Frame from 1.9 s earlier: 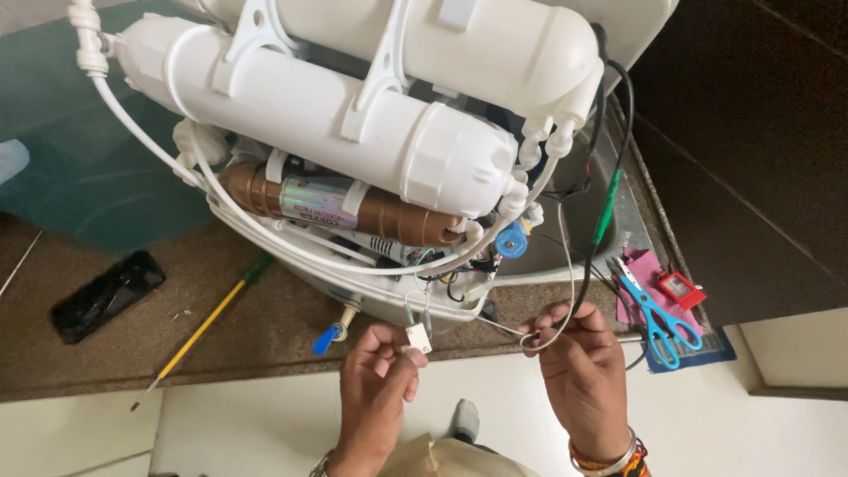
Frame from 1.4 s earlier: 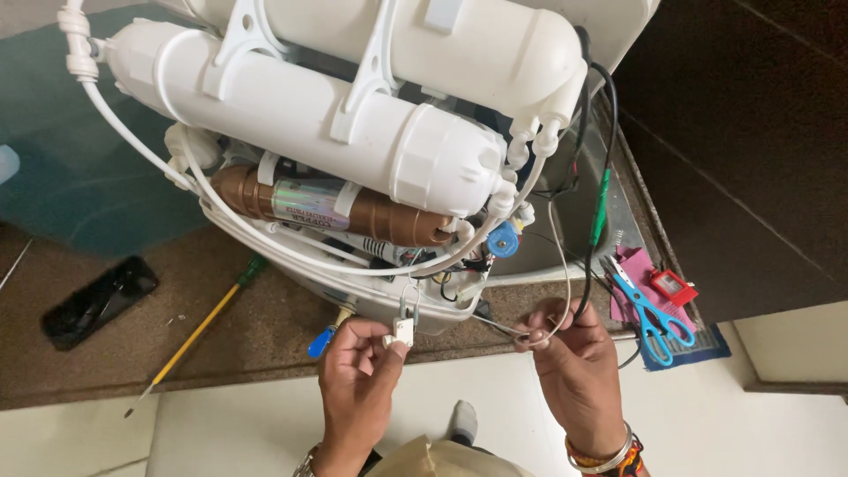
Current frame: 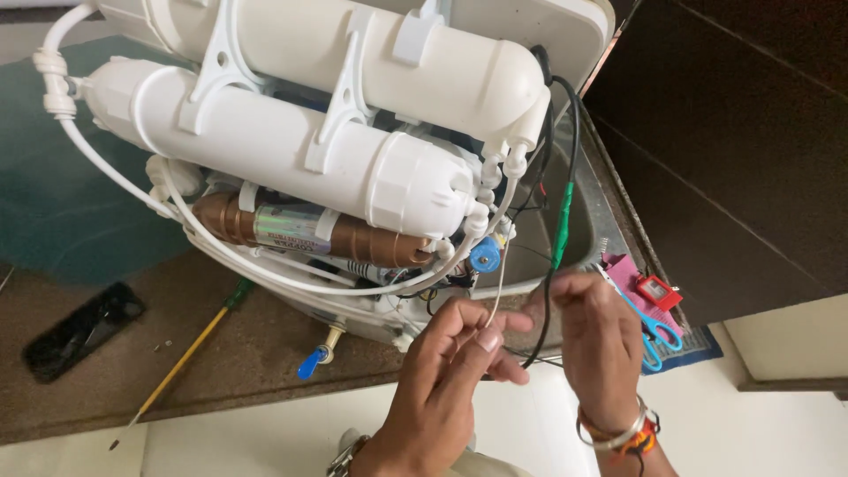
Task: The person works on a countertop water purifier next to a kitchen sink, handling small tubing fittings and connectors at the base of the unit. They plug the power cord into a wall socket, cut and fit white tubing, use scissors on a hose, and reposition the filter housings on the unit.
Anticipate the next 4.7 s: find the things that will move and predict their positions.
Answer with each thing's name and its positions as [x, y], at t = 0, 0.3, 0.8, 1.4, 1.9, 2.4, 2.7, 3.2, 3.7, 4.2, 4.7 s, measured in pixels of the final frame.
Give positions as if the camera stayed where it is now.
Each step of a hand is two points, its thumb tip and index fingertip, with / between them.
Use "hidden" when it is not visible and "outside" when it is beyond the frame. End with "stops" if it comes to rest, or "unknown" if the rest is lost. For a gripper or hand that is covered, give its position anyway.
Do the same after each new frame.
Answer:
black cable with green tape: [562, 232] [554, 225] [552, 226] [557, 226] [503, 224] [524, 221] [557, 212] [483, 187] [479, 193] [473, 196] [474, 201]
thin white wire: [496, 305] [489, 303] [498, 312] [489, 300] [458, 286] [501, 281] [552, 300] [489, 269] [518, 285] [511, 292] [511, 314]
left hand: [493, 330]/[511, 331] [493, 336]/[498, 338] [522, 376]/[482, 371] [518, 371]/[481, 369] [473, 333]/[436, 356] [484, 322]/[482, 293] [530, 337]/[540, 336] [405, 316]/[436, 308] [409, 317]/[443, 308] [384, 308]/[418, 323] [388, 317]/[430, 319]
right hand: [572, 295]/[544, 295] [532, 201]/[541, 182] [549, 188]/[551, 185] [561, 218]/[557, 199] [561, 212]/[554, 212] [564, 201]/[553, 191] [548, 214]/[543, 183] [558, 212]/[573, 186] [538, 253]/[580, 211] [489, 319]/[474, 325] [494, 342]/[496, 317]

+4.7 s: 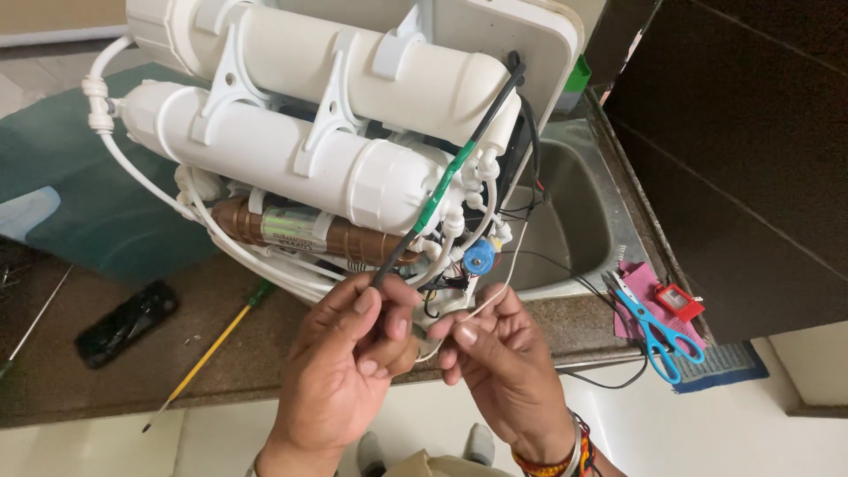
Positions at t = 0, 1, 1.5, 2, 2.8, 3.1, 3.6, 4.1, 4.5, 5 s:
small white plastic connector: hidden [432, 338] [432, 345] [402, 348] [426, 360] [387, 347] [408, 336] [402, 356] [406, 365] [407, 357]
black cable with green tape: [441, 191] [570, 216] [563, 221] [558, 221] [544, 223] [542, 223] [546, 221] [546, 218] [535, 222] [517, 215]
thin white wire: [488, 302] [528, 326] [523, 337] [525, 340] [511, 332] [508, 331] [507, 335] [512, 335] [458, 331] [414, 318]
left hand: [360, 298]/[401, 301] [409, 343]/[395, 331] [430, 354]/[428, 346] [401, 359]/[403, 354] [417, 377]/[410, 359] [389, 360]/[388, 334] [409, 340]/[403, 330] [404, 368]/[401, 356] [401, 369]/[408, 363] [402, 368]/[404, 357]
right hand: [469, 328]/[475, 305] [570, 310]/[564, 300] [557, 319]/[553, 310] [554, 324]/[550, 309] [532, 343]/[521, 316] [522, 361]/[517, 313] [507, 368]/[519, 315] [510, 346]/[523, 313] [428, 345]/[420, 340] [417, 330]/[410, 340]

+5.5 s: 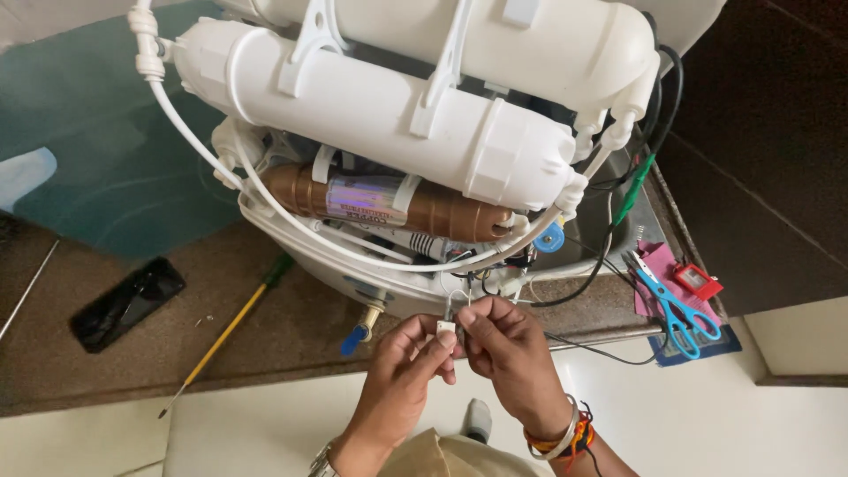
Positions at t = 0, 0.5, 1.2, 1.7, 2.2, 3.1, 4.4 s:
small white plastic connector: [445, 330] [449, 332] [427, 352] [450, 348] [496, 297] [479, 287] [360, 327]
thin white wire: [469, 299] [471, 292] [466, 295] [489, 291] [498, 275] [515, 246] [539, 265]
left hand: [449, 335]/[457, 340] [470, 333]/[458, 341] [454, 351]/[446, 354] [466, 348]/[455, 328] [507, 299]/[488, 292] [496, 287]/[481, 283] [380, 336]/[375, 331]
right hand: [473, 311]/[467, 324] [477, 308]/[472, 319] [475, 304]/[472, 308] [480, 302]/[475, 321] [519, 245]/[516, 271] [512, 243]/[506, 273] [563, 288]/[555, 304]

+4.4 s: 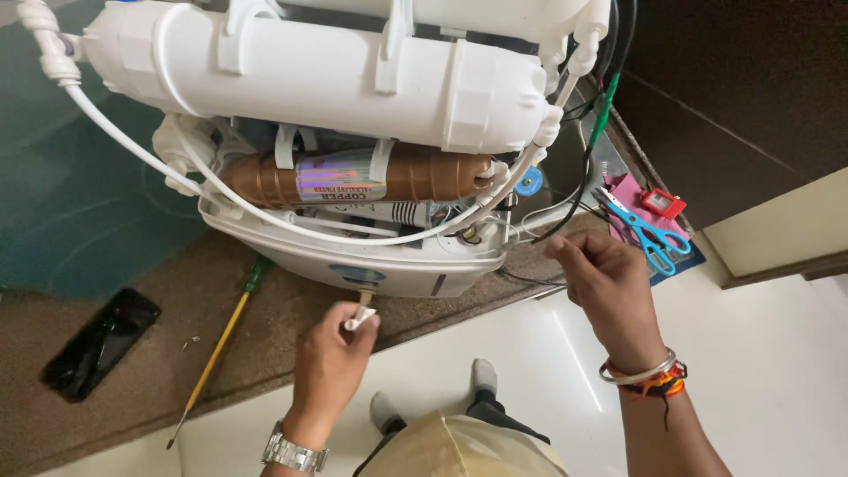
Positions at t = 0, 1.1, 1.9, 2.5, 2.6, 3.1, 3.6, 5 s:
small white plastic connector: [359, 317] [323, 332] stops
thin white wire: [530, 223] [516, 236] [505, 227] [494, 263] [500, 254] [478, 260] [451, 269] [477, 242]
left hand: [379, 322]/[374, 319] [451, 285]/[439, 272] [455, 256]/[450, 264] [468, 267]/[458, 259] [474, 260]/[469, 250] [493, 269]/[497, 269] [454, 284]/[464, 272] [479, 250]/[496, 252]
right hand: [558, 241]/[551, 259] [523, 252]/[534, 230] [494, 245]/[496, 235] [508, 277]/[517, 271] [513, 285]/[518, 275] [492, 325]/[499, 303] [656, 253]/[663, 235] unknown

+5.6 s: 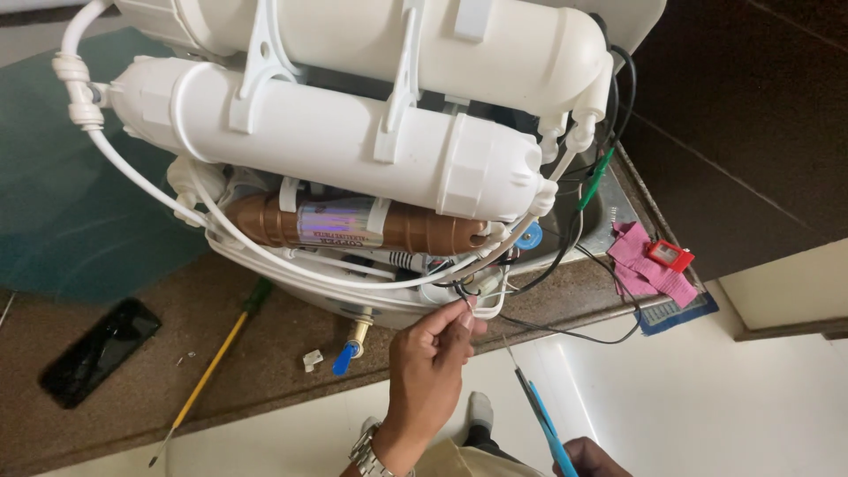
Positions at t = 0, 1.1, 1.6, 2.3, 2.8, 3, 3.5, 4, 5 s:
blue-handled scissors: hidden [492, 356] [494, 354] [493, 358] [490, 357] [490, 358] [495, 366] [495, 369] [506, 383]
left hand: [472, 316]/[477, 304] [464, 314]/[472, 311] [461, 316]/[465, 309] [464, 317]/[467, 311] [461, 318]/[462, 309] [462, 318]/[464, 309] [466, 320]/[467, 312] stops

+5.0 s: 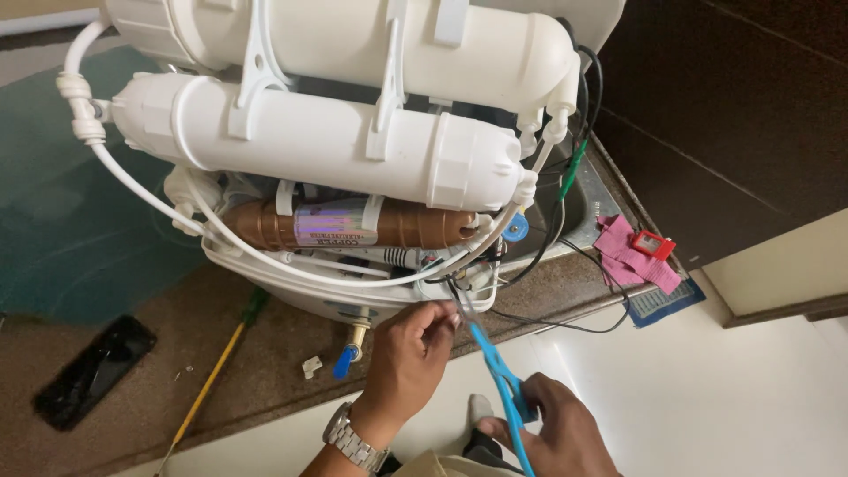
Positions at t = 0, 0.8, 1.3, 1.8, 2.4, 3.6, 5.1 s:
blue-handled scissors: [497, 371] [614, 249] [598, 262] [584, 266] [581, 259] [549, 285] [556, 275]
left hand: [451, 321]/[453, 310] [461, 323]/[463, 311] [451, 317]/[460, 313] [448, 315]/[458, 312] [448, 317]/[457, 316] [467, 312]/[476, 309] [461, 302]/[465, 316]
right hand: [488, 422]/[530, 413] [616, 267]/[647, 264] [590, 301]/[606, 294] [573, 304]/[600, 302] [576, 291]/[593, 288] [495, 335]/[511, 336] [557, 298]/[571, 274]

